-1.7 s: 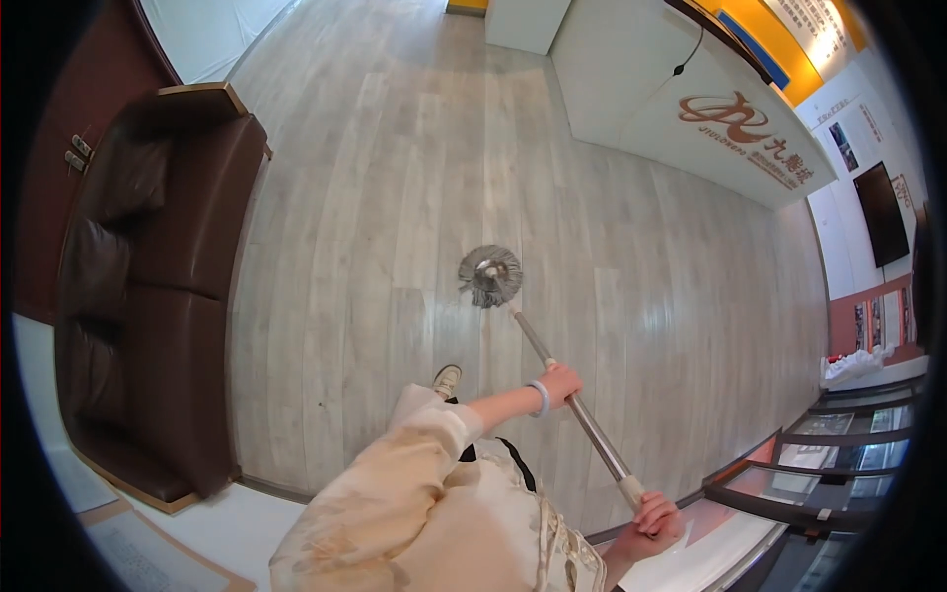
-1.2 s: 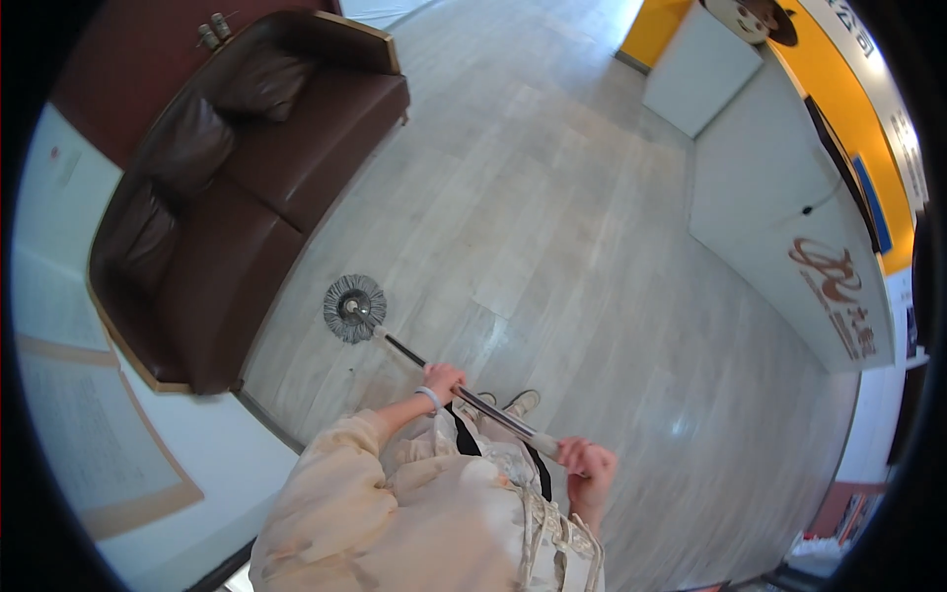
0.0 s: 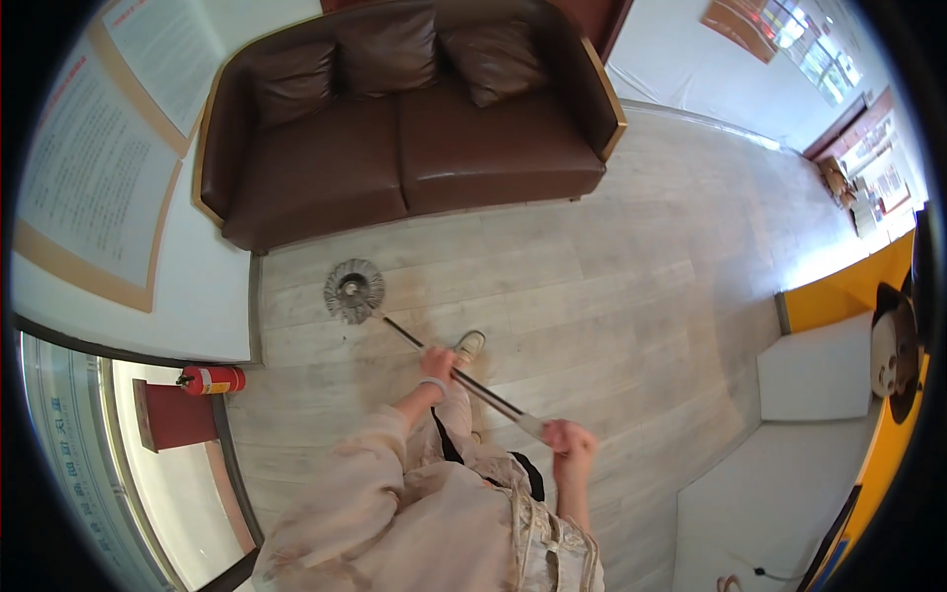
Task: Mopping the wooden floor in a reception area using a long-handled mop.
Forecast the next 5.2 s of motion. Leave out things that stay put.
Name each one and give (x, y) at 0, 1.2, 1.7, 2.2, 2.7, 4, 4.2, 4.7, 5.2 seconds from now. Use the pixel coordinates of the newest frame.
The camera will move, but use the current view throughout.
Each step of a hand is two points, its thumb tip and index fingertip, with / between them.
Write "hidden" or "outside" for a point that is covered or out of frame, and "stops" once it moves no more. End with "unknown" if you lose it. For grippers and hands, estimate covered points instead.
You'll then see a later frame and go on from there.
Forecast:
long-handled spin mop with round grey head: (411, 339) (522, 222) (511, 221) (631, 235) (453, 292) (311, 342) (368, 328) (324, 338) (514, 368)
left hand: (454, 369)/(453, 360) (573, 285)/(574, 270) (545, 279)/(548, 252) (653, 299)/(656, 289) (514, 330)/(501, 303) (392, 360)/(390, 334) (464, 332)/(468, 307) (401, 345)/(395, 333) (574, 401)/(574, 376)
right hand: (571, 429)/(565, 451) (720, 264)/(716, 288) (692, 257)/(688, 277) (777, 314)/(766, 336) (631, 286)/(633, 300) (469, 306)/(479, 328) (606, 221)/(614, 268) (487, 298)/(494, 331) (752, 437)/(733, 464)

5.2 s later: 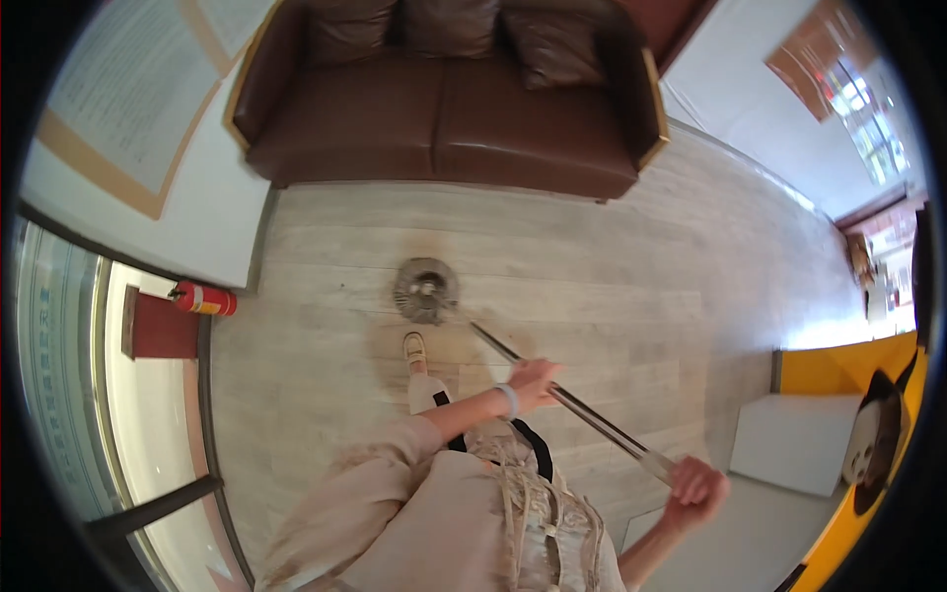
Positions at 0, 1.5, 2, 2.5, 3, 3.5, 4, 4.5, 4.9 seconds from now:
long-handled spin mop with round grey head: (499, 345) (710, 399) (737, 460) (727, 482) (733, 537) (760, 487) (768, 501) (747, 530) (748, 538)
left hand: (551, 395)/(557, 370) (657, 442)/(668, 441) (681, 489)/(688, 488) (671, 488)/(676, 494) (679, 549)/(683, 554) (708, 502)/(711, 504) (728, 507)/(731, 512) (706, 551)/(704, 552) (709, 555)/(704, 558)
right hand: (721, 476)/(694, 500) (773, 527)/(750, 538) (743, 577)/(727, 579) (726, 583)/(714, 587) outside (755, 578)/(748, 578) (768, 549)/(766, 548) outside outside

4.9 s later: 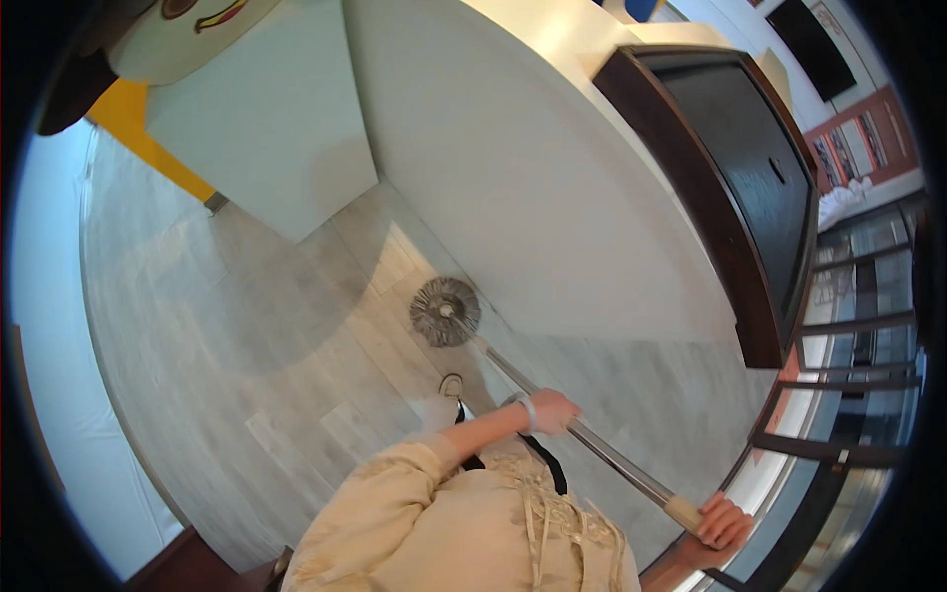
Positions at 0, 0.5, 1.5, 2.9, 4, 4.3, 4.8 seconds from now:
long-handled spin mop with round grey head: (515, 374) (497, 408) (573, 546) (653, 570) outside outside outside
left hand: (562, 426)/(567, 418) (504, 429)/(504, 424) (537, 552)/(544, 546) (602, 580)/(605, 576) outside outside outside
right hand: (753, 518)/(723, 537) (619, 561)/(600, 570) outside outside outside outside outside

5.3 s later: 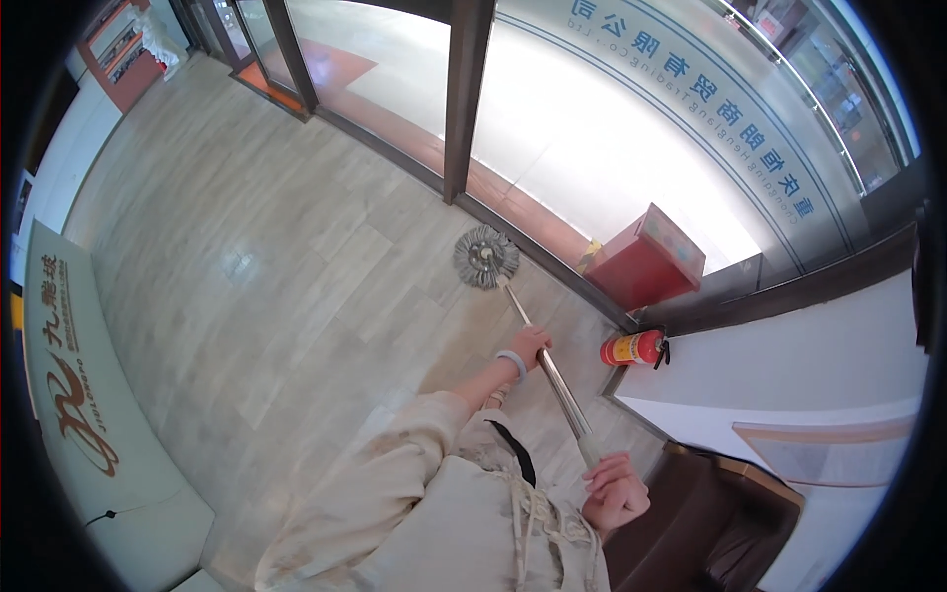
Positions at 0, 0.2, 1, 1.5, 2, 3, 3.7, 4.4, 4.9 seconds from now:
long-handled spin mop with round grey head: (522, 314) (544, 303) (426, 300) (446, 195) (306, 258) (375, 121) (359, 129) (235, 250) (200, 244)
left hand: (542, 358)/(546, 348) (564, 350)/(567, 338) (489, 315)/(493, 299) (527, 215)/(525, 197) (384, 256)/(352, 252) (449, 137)/(439, 123) (435, 125)/(426, 106) (302, 233)/(287, 224) (262, 199)/(245, 191)
right hand: (615, 482)/(604, 497) (704, 426)/(690, 447) (655, 239)/(654, 266) (662, 82)/(669, 117) (419, 153)/(431, 168) (512, 5)/(521, 24) outside/(488, 10) (303, 144)/(302, 149) (225, 103)/(224, 113)

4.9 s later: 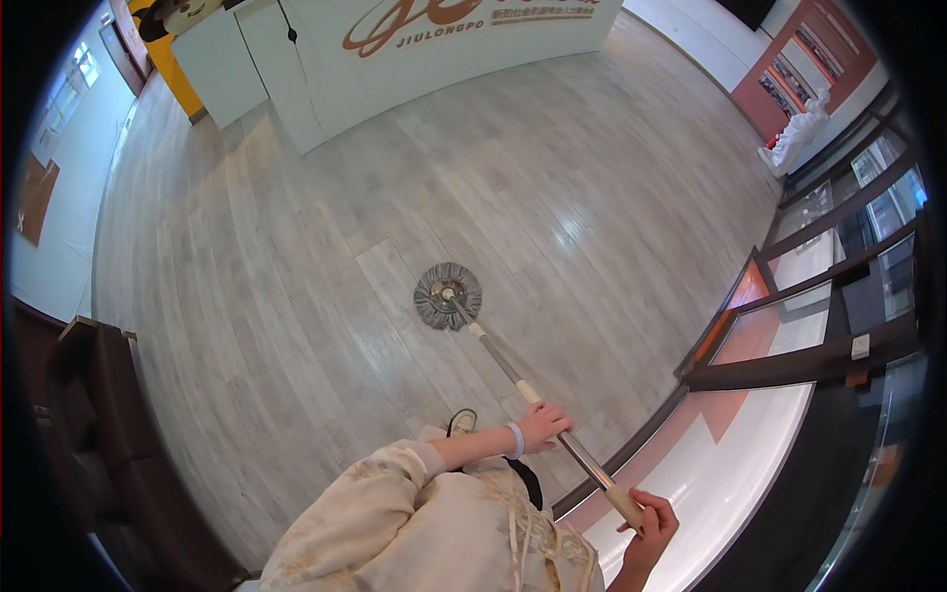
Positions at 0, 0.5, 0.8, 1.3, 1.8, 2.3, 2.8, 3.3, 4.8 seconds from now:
long-handled spin mop with round grey head: (507, 369) (459, 250) (454, 199) (452, 184) (394, 107) (459, 130) (442, 116) (570, 230) (699, 348)
left hand: (546, 441)/(564, 424) (500, 333)/(509, 304) (497, 285)/(498, 248) (490, 255)/(493, 227) (430, 164)/(431, 138) (499, 187)/(513, 177) (445, 181)/(455, 159) (559, 316)/(591, 314) (644, 411)/(664, 415)
right hand: (644, 508)/(634, 500) (540, 360)/(532, 359) (534, 285)/(528, 283) (541, 257)/(534, 250) (440, 139)/(437, 137) (570, 128)/(558, 137) (482, 163)/(477, 160) (689, 328)/(681, 321) (761, 431)/(745, 423)

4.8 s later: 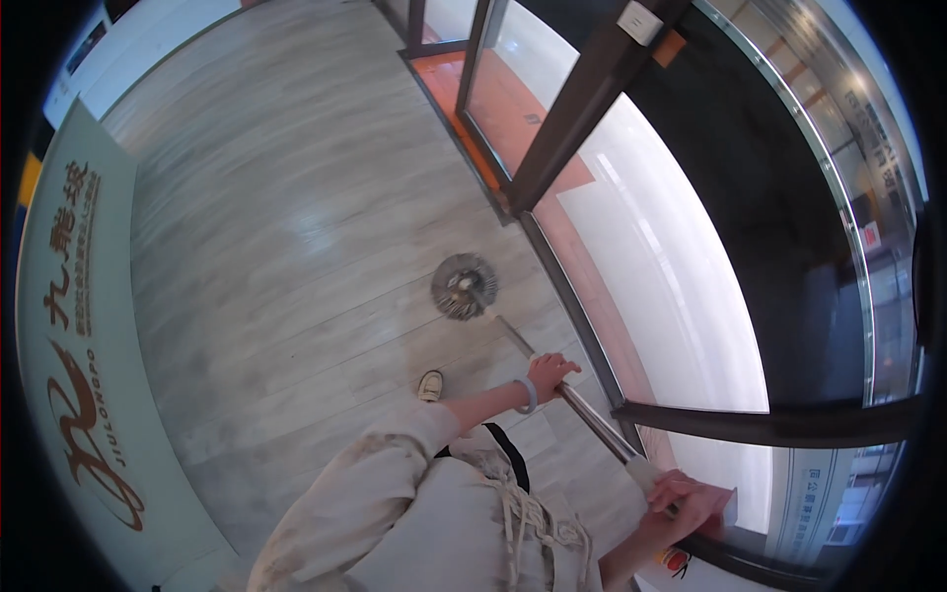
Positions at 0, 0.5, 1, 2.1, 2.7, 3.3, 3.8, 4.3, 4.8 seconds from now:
long-handled spin mop with round grey head: (522, 345) (568, 327) (485, 333) (440, 296) (486, 189) (459, 139) (357, 133) (481, 57) (399, 71)
left hand: (561, 392)/(577, 370) (589, 377)/(591, 360) (502, 352)/(509, 344) (482, 312)/(465, 293) (553, 232)/(542, 199) (525, 174)/(519, 162) (406, 180)/(381, 164) (535, 100)/(534, 87) (451, 103)/(446, 95)
right hand: (700, 490)/(675, 491) (753, 400)/(735, 411) (670, 346)/(659, 364) (619, 272)/(615, 285) (688, 156)/(680, 175) (643, 62)/(636, 78) (483, 69)/(481, 82) outside/(600, 6) outside/(525, 5)

